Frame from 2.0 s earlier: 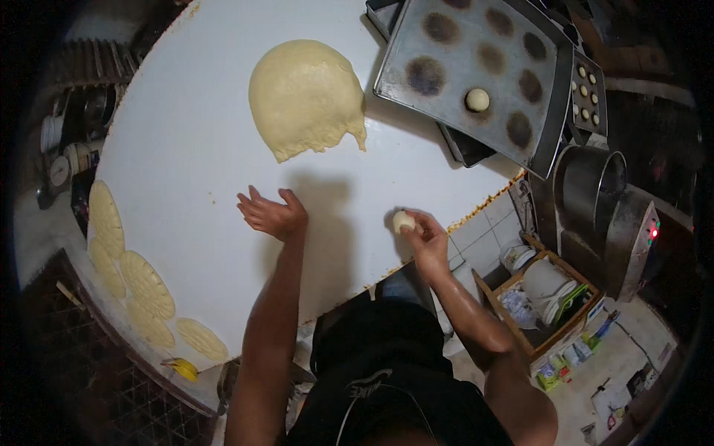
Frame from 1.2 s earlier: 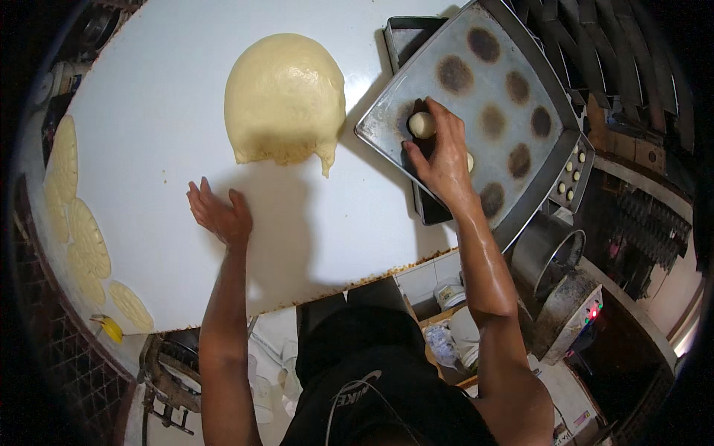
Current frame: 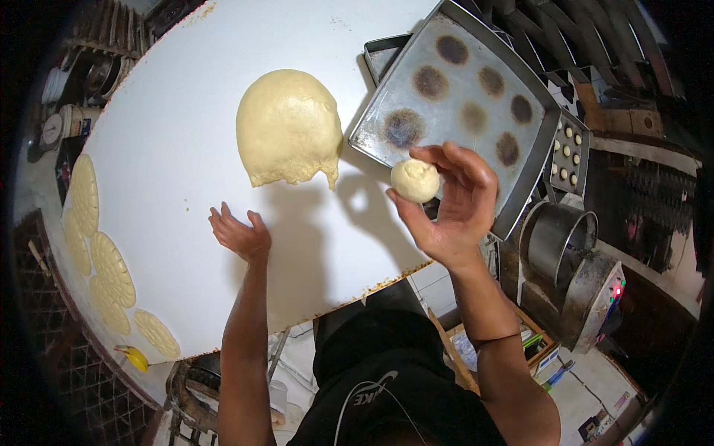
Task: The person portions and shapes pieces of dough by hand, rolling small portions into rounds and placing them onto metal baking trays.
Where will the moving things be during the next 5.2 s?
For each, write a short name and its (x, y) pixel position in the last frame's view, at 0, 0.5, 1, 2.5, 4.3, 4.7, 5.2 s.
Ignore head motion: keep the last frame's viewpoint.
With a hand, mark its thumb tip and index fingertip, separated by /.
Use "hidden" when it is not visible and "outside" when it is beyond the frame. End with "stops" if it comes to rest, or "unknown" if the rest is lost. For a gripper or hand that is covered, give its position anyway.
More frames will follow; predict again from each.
small dough ball: (414, 180) (360, 229) hidden hidden (353, 282) (431, 187) (404, 130)
left hand: (247, 214)/(222, 204) (252, 207)/(223, 199) (251, 202)/(223, 194) (254, 199)/(225, 189) (256, 200)/(231, 188) (252, 209)/(227, 195) (251, 211)/(227, 197)
right hand: (390, 197)/(443, 145) (368, 240)/(380, 227) (353, 244)/(358, 244) (325, 265)/(328, 267) (362, 286)/(360, 267) (441, 190)/(439, 166) (405, 146)/(402, 108)

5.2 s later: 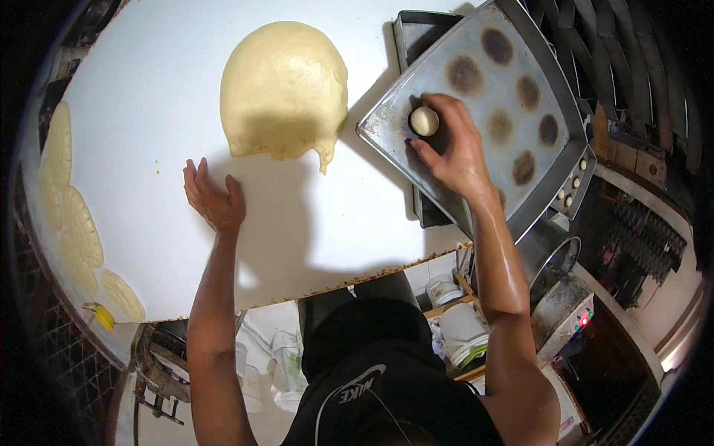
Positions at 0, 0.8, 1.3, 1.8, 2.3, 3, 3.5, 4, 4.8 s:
small dough ball: (464, 169) (459, 172) (518, 196) (362, 231) hidden hidden hidden hidden (492, 249)
left hand: (228, 178)/(203, 159) (222, 173)/(199, 156) (223, 171)/(200, 156) (230, 166)/(204, 155) (234, 164)/(206, 152) (233, 164)/(205, 150) (234, 161)/(206, 149) (233, 163)/(207, 150) (225, 169)/(202, 155)
right hand: (420, 140)/(429, 97) (444, 176)/(458, 159) (543, 206)/(520, 168) (364, 244)/(375, 224) (333, 212)/(339, 215) (300, 271)/(302, 272) (267, 273)/(269, 274) (280, 284)/(282, 279) (522, 256)/(495, 219)

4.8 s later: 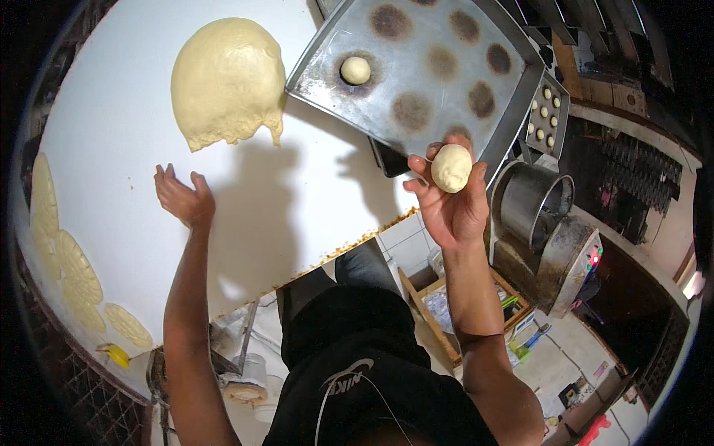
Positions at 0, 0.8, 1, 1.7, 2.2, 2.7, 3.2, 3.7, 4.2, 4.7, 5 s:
small dough ball: (451, 167) (451, 129) (419, 114) (413, 112) (406, 113) (408, 110) stops
small dough ball: hidden hidden hidden hidden hidden hidden hidden hidden hidden (164, 314) (198, 310)
small dough ball: hidden hidden hidden hidden hidden hidden hidden hidden hidden (154, 307) (195, 303)
left hand: (192, 172)/(168, 164) (190, 176)/(167, 167) (190, 175)/(167, 167) (189, 176)/(166, 169) (186, 177)/(161, 171) (184, 176)/(157, 170) (194, 178)/(170, 172) (205, 210)/(193, 198) (160, 316)/(163, 311) (156, 314)/(163, 312) (206, 312)/(208, 315)
right hand: (489, 168)/(447, 137) (447, 136)/(452, 109) (413, 136)/(421, 102) (408, 135)/(422, 89) (406, 132)/(413, 99) (405, 123)/(408, 101) (376, 184)/(385, 169) (240, 235)/(240, 208) (147, 310)/(154, 296) (152, 313)/(152, 304) (196, 304)/(195, 295)

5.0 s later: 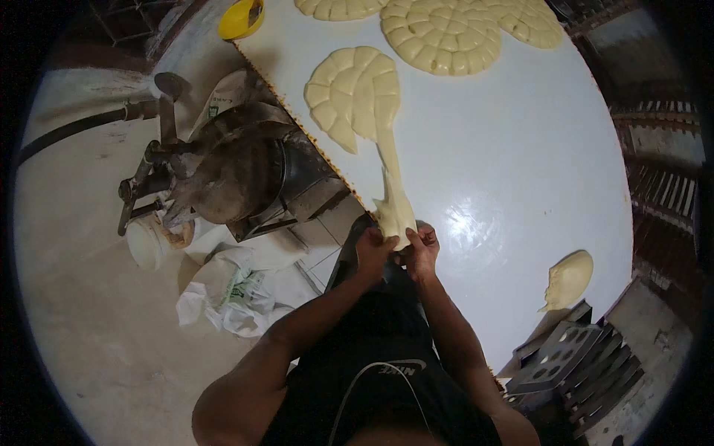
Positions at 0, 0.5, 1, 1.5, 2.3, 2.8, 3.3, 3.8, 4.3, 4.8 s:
small dough ball: (386, 221) (514, 244) (491, 240) hidden hidden (466, 266) (473, 269) (481, 272) (453, 249) (464, 246)
small dough ball: (404, 223) (555, 368) (505, 303) hidden hidden hidden hidden (499, 308) hidden hidden
left hand: (395, 238)/(384, 235) (507, 253)/(517, 235) (480, 251)/(499, 233) (481, 263)/(486, 257) (487, 236)/(494, 235) (467, 267)/(475, 263) (532, 276)/(541, 275) (482, 275)/(486, 270) (454, 249)/(462, 247) (462, 264)/(470, 264)
right hand: (410, 230)/(417, 227) (553, 372)/(556, 374) (496, 316)/(508, 318) (491, 284)/(497, 287) (507, 299)/(510, 302) (483, 316)/(488, 319) (540, 289)/(544, 288) (505, 304)/(498, 308) (477, 311)/(481, 314) (481, 299)/(487, 301)

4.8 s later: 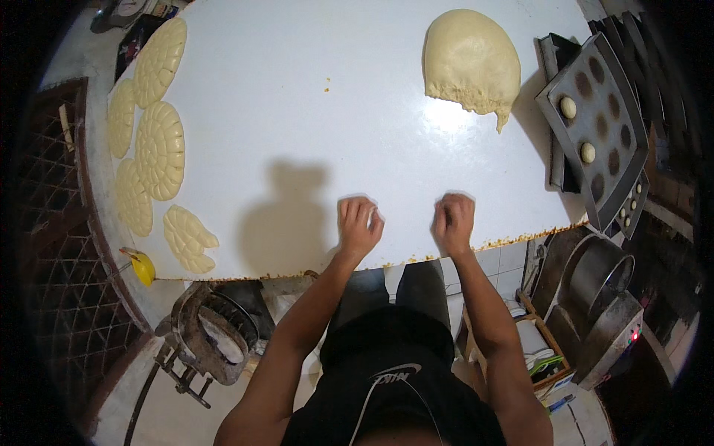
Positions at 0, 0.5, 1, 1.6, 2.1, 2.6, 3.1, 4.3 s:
small dough ball: (350, 203) (353, 190) (340, 216) (339, 210) (354, 236) (358, 239) (362, 242) hidden
left hand: (372, 213)/(373, 207) (357, 184)/(351, 178) (345, 209)/(338, 204) (345, 201)/(339, 195) (359, 227)/(357, 219) (372, 208)/(366, 198) (369, 247)/(358, 231) (407, 195)/(391, 171)
right hand: (439, 207)/(444, 203) (451, 182)/(454, 179) (472, 200)/(475, 196) (472, 195)/(475, 194) (450, 218)/(453, 219) (439, 202)/(444, 201) (463, 246)/(468, 228) (494, 218)/(493, 201)

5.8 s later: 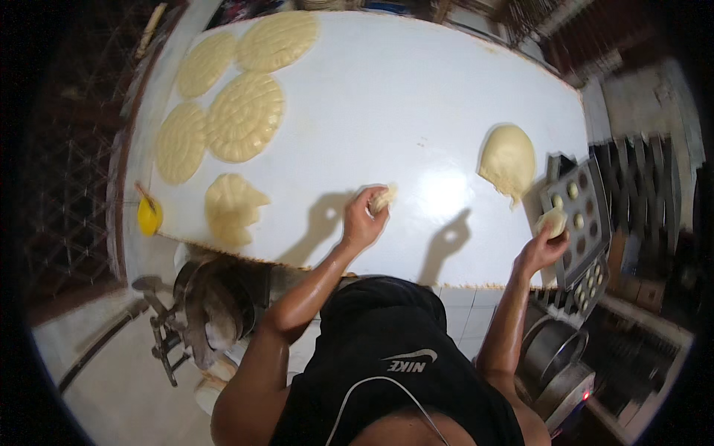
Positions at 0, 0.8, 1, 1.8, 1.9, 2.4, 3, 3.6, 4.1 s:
small dough piece: (382, 200) (396, 218) (414, 241) (401, 209) (384, 231) hidden hidden (430, 233) (408, 212)
small dough piece: (550, 223) (477, 254) hidden hidden hidden hidden hidden hidden hidden
left hand: (388, 206)/(386, 189) (406, 220)/(405, 212) (415, 226)/(416, 220) (400, 207)/(402, 199) (391, 221)/(394, 213) (402, 218)/(405, 207) (475, 202)/(473, 200) (429, 222)/(428, 218) (408, 215)/(412, 209)
right hand: (545, 222)/(557, 221) (471, 249)/(476, 246) (458, 251)/(464, 249) (463, 237)/(468, 237) (452, 250)/(457, 251) (455, 238)/(458, 236) (492, 204)/(493, 204) (470, 246)/(475, 244) (480, 244)/(483, 243)

